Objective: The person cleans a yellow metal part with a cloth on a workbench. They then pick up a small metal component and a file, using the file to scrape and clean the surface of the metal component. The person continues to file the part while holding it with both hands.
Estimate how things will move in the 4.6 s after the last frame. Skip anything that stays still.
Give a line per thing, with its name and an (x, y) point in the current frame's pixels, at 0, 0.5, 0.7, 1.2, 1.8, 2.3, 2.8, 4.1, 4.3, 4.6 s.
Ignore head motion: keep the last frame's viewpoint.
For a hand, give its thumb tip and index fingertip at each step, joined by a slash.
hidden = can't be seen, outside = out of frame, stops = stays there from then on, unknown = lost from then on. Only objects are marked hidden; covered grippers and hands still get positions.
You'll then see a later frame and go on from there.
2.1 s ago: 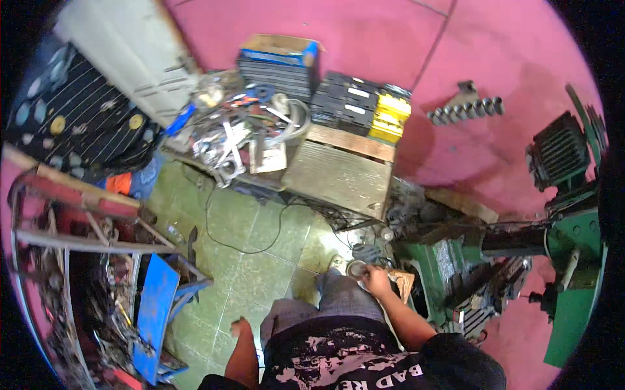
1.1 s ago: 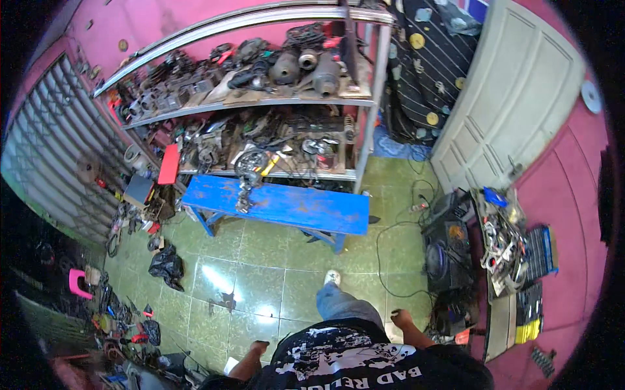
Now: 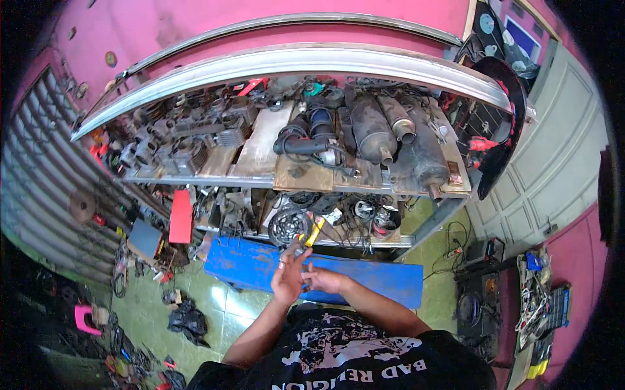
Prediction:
small gray-brown cloth: (297, 173) (297, 173) (297, 173) (297, 173) (295, 174) (312, 190) (408, 246) (504, 356) (513, 350) (517, 351)
left hand: (280, 262)/(300, 245) (268, 227)/(311, 223) (260, 222)/(307, 220) (262, 213)/(309, 214) (256, 186)/(283, 183) (306, 196)/(306, 172) (401, 247)/(403, 237) (500, 355)/(506, 349) (511, 347)/(513, 343) (520, 346)/(521, 344)
right hand: (301, 269)/(292, 270) (293, 262)/(286, 255) (288, 263)/(282, 257) (292, 257)/(287, 257) (296, 190)/(293, 178) (314, 196)/(317, 188) (412, 255)/(416, 255) (503, 367)/(502, 368) (513, 362)/(511, 362) (516, 359)/(516, 360)

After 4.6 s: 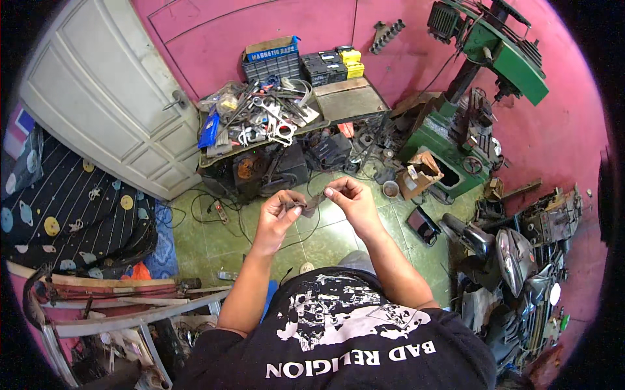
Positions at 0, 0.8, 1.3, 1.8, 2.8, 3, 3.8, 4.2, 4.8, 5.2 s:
small gray-brown cloth: (311, 205) (379, 122) (385, 109) (374, 108) (379, 107) (393, 94) (390, 117) (386, 114) (388, 105) (391, 69)
left hand: (300, 209)/(298, 204) (363, 136)/(357, 119) (371, 119)/(368, 116) (337, 115)/(341, 116) (349, 137)/(340, 127) (375, 117)/(363, 97) (382, 122)/(377, 119) (376, 129)/(368, 119) (372, 113)/(370, 105) (376, 66)/(373, 68)
right hand: (326, 191)/(327, 190) (375, 125)/(375, 121) (386, 112)/(386, 108) (385, 104)/(382, 103) (385, 110)/(380, 106) (390, 95)/(381, 83) (391, 126)/(383, 106) (392, 119)/(380, 113) (389, 109)/(388, 103) (388, 65)/(387, 66)

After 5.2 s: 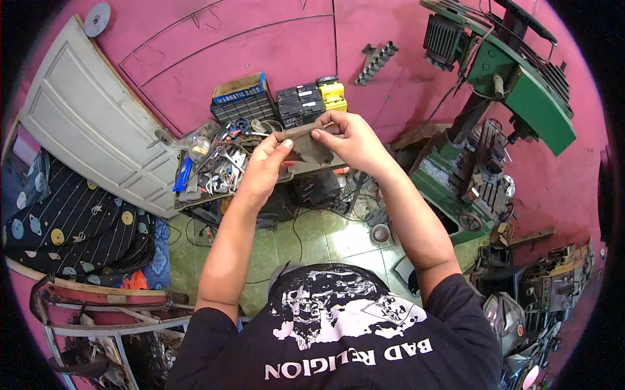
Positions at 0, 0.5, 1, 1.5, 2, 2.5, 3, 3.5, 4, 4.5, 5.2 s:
small gray-brown cloth: (308, 146) (308, 153) (297, 172) (297, 114) (291, 122) (294, 115) (292, 118) (288, 118) (295, 114) (284, 117) (297, 99)
left hand: (292, 141)/(298, 138) (299, 157)/(297, 154) (291, 167)/(288, 161) (292, 117)/(290, 114) (285, 128)/(288, 121) (291, 126)/(287, 110) (290, 130)/(286, 114) (285, 130)/(282, 116) (283, 136)/(280, 120) (282, 137)/(282, 121) (284, 140)/(282, 126)
right hand: (313, 136)/(316, 134) (306, 159)/(305, 153) (303, 170)/(305, 171) (300, 119)/(300, 117) (305, 130)/(294, 119) (302, 122)/(296, 107) (297, 122)/(294, 111) (289, 125)/(291, 113) (292, 121)/(299, 112) (286, 123)/(290, 115) (289, 106)/(298, 98)

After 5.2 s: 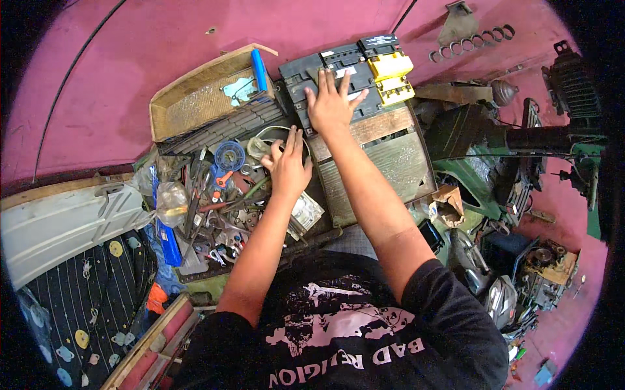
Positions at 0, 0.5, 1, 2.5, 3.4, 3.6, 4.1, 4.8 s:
small gray-brown cloth: (318, 75) (307, 56) (287, 75) (357, 47) (346, 97) (370, 92) (349, 107) (398, 91)
left hand: (309, 160)/(300, 134) (313, 172)/(301, 143) (314, 174)/(301, 147) (314, 202)/(308, 181) (312, 216)/(307, 196) (311, 219)/(306, 200) (308, 223)/(303, 205) (303, 220)/(296, 203)
right hand: (306, 93)/(321, 72) (308, 64)/(310, 53) (293, 85)/(296, 72) (347, 57)/(347, 54) (352, 110)/(349, 101) (366, 105)/(369, 98) (357, 119)/(357, 108) (400, 97)/(398, 91)

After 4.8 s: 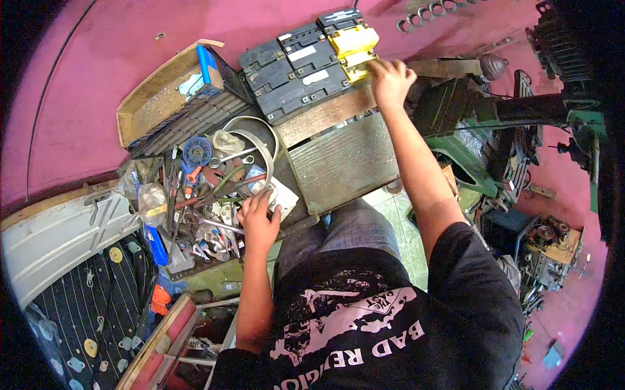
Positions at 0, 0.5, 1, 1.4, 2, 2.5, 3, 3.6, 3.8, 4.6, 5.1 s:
small gray-brown cloth: (369, 66) (370, 58) (354, 34) (367, 23) (356, 15) (345, 30) (340, 33) (271, 73) (267, 73) hidden hidden
left hand: (279, 209)/(271, 192) (261, 203)/(253, 192) (284, 195)/(276, 183) (293, 196)/(285, 185) (293, 222)/(282, 213) (282, 237)/(273, 227) (275, 266)/(266, 256) (271, 271)/(263, 261) (274, 271)/(266, 261) (332, 316)/(328, 313) (366, 335)/(366, 334)
right hand: (372, 72)/(370, 66) (368, 60)/(370, 57) (356, 40)/(356, 40) (367, 21)/(372, 21) (357, 20)/(357, 17) (310, 49)/(306, 42) (340, 42)/(341, 37) (289, 100)/(281, 73) (333, 150)/(330, 126) (402, 230)/(403, 220) (383, 255)/(380, 245)

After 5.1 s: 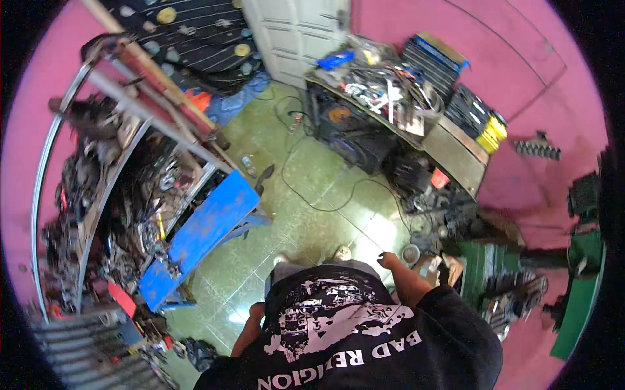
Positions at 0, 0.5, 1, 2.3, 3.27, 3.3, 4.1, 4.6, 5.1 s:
small gray metal engine component: hidden hidden (163, 245) (163, 245) (183, 251) (183, 251) (105, 272) (78, 245) (80, 246)
left hand: (270, 303)/(268, 304) (252, 328)/(252, 328) (266, 351)/(269, 352) (181, 257)/(178, 256) (196, 251)/(195, 247) (197, 252)/(194, 247) (127, 277)/(114, 269) (89, 249)/(79, 238) (91, 242)/(82, 241)
right hand: (375, 259)/(379, 254) (327, 249)/(331, 243) (277, 257)/(278, 251) (179, 241)/(172, 235) (196, 253)/(192, 243) (197, 254)/(193, 243) (122, 273)/(111, 265) (95, 243)/(84, 232) (97, 242)/(86, 235)

